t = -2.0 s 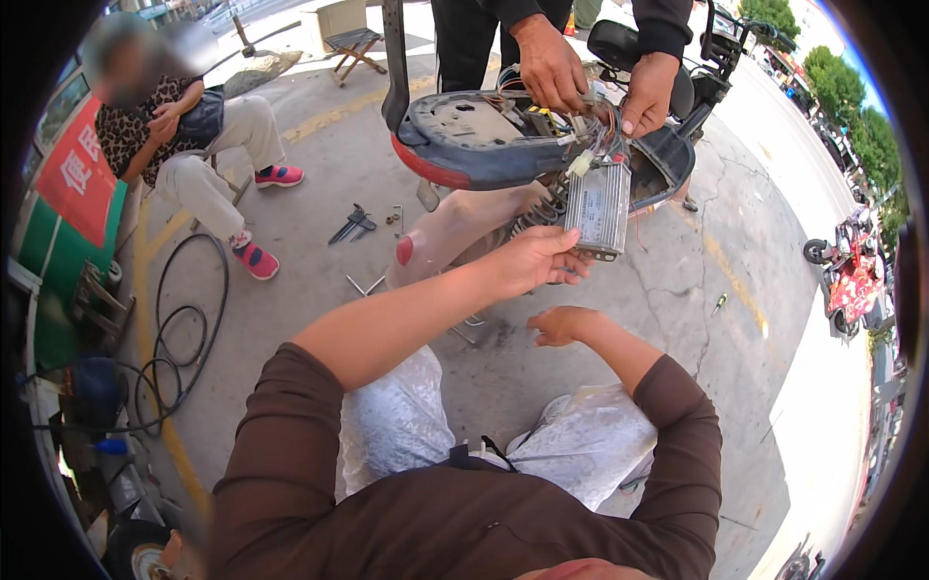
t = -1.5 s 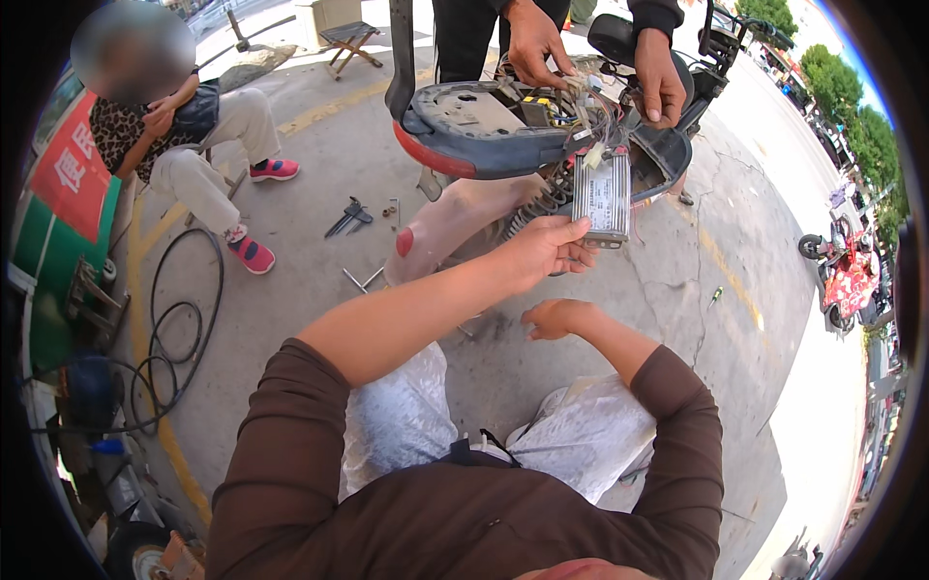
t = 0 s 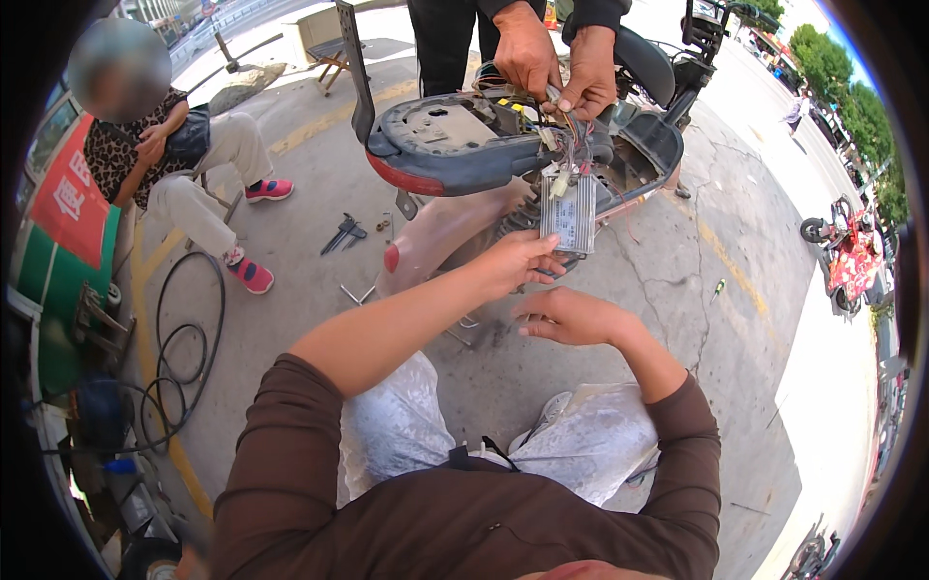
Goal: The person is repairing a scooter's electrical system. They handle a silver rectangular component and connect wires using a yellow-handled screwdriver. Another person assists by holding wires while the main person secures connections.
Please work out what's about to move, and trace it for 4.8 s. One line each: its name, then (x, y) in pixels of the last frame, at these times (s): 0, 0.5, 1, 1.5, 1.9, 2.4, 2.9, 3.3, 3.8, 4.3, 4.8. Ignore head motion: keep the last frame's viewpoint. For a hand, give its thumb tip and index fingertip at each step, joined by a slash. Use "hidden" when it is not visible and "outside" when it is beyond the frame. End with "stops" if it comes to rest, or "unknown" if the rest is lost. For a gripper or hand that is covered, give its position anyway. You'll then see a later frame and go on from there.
right hand: (528, 335)/(519, 320) (502, 339)/(507, 329) (514, 337)/(516, 325) (518, 351)/(518, 336) (522, 357)/(520, 341) stops

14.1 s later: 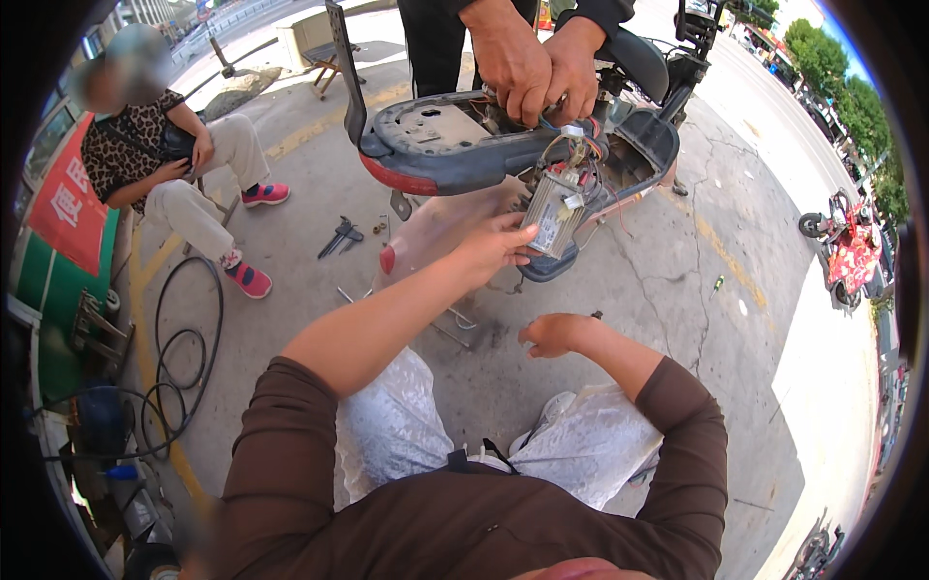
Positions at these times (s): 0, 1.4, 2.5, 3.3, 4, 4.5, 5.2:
silver ribbed controller box: (553, 217) (547, 212) (547, 213) (545, 244) (527, 251) (545, 243) (545, 243)
left hand: (534, 224)/(538, 223) (533, 223)/(538, 219) (529, 221)/(537, 221) (521, 246)/(524, 244) (510, 260)/(505, 247) (517, 283)/(508, 266) (437, 341)/(438, 336)
right hand: (532, 357)/(529, 343) (530, 357)/(526, 343) (530, 360)/(527, 346) (539, 341)/(542, 333) (588, 336)/(589, 325) (637, 320)/(634, 313) (623, 375)/(620, 362)

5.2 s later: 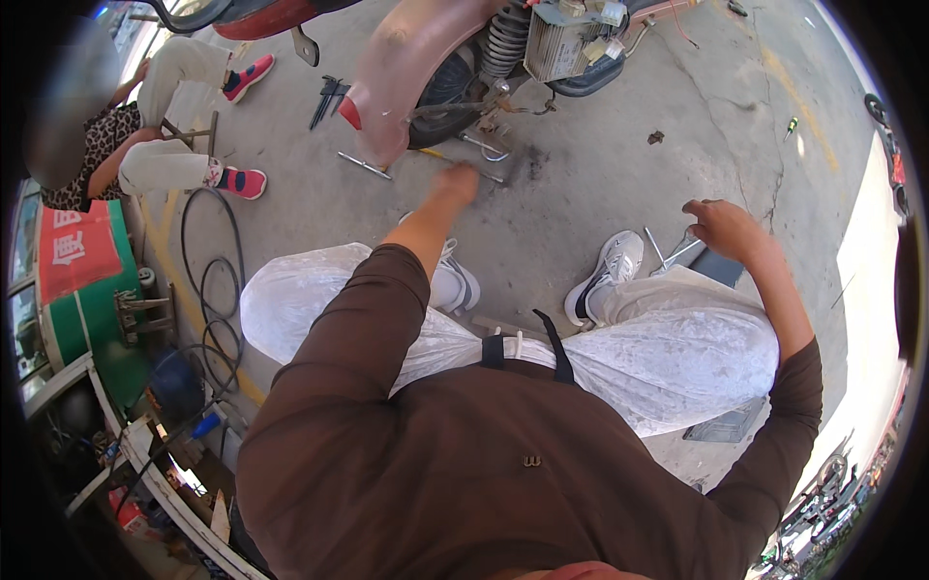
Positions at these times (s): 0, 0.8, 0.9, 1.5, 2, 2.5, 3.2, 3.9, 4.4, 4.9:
yellow T-handle socket wrench: (438, 157) (438, 157) (438, 157) (621, 217) (670, 157) (779, 209) (839, 154) (789, 163) (769, 146) (751, 111)
left hand: (467, 181)/(468, 175) (470, 177)/(485, 173) (474, 181)/(492, 176) (599, 94)/(611, 83) outside outside outside outside outside outside
right hand: (698, 230)/(694, 210) (704, 243)/(701, 228) (707, 240)/(703, 223) (663, 269)/(647, 207) (696, 282)/(703, 196) (741, 250)/(721, 209) (778, 228)/(746, 178) (753, 260)/(722, 206) (760, 257)/(726, 209) (767, 243)/(728, 192)

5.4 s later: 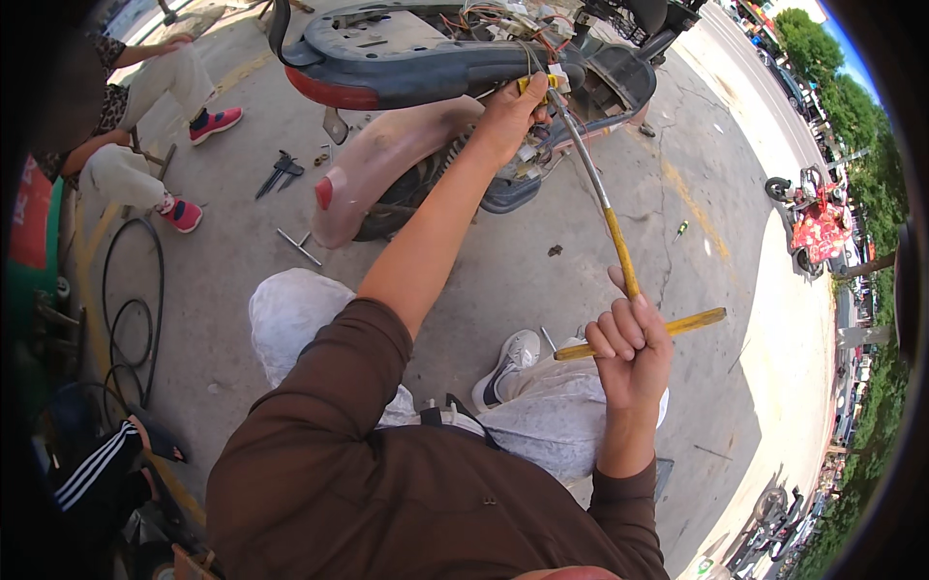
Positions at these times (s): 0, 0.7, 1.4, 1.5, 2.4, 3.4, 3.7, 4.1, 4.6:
yellow T-handle socket wrench: (610, 215) (609, 210) (598, 215) (585, 217) (576, 228) (546, 226) (540, 236) (556, 224) (576, 214)
left hand: (538, 75)/(563, 85) (552, 95)/(562, 85) (551, 83)/(550, 105) (554, 83)/(550, 105) (513, 73)/(548, 103) (535, 86)/(531, 112) (509, 74)/(543, 107) (507, 75)/(546, 103) (509, 77)/(551, 99)
right hand: (644, 296)/(613, 269) (649, 293)/(620, 263) (616, 294)/(588, 266) (595, 295)/(574, 269) (593, 301)/(559, 279) (541, 289)/(546, 268) (550, 301)/(544, 283) (571, 287)/(540, 277) (608, 276)/(575, 252)

